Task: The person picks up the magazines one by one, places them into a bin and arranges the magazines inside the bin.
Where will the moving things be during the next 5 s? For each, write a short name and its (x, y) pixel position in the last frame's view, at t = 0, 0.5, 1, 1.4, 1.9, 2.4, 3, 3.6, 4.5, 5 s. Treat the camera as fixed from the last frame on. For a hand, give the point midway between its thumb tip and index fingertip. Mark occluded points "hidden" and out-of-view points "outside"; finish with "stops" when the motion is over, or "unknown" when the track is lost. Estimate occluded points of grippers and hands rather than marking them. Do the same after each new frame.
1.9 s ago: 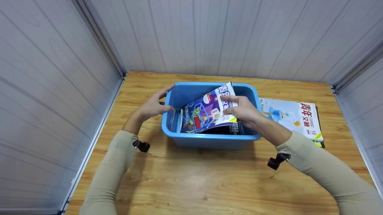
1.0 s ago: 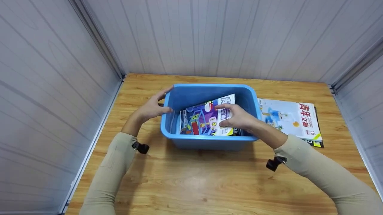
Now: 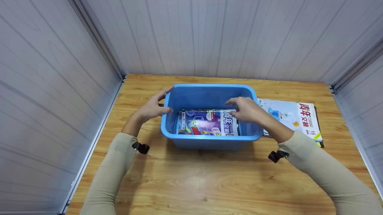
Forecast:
right hand: (225, 108) (224, 102) (235, 99) (243, 97) (254, 97) (272, 100) (289, 106) (298, 105) (295, 116) (295, 117)

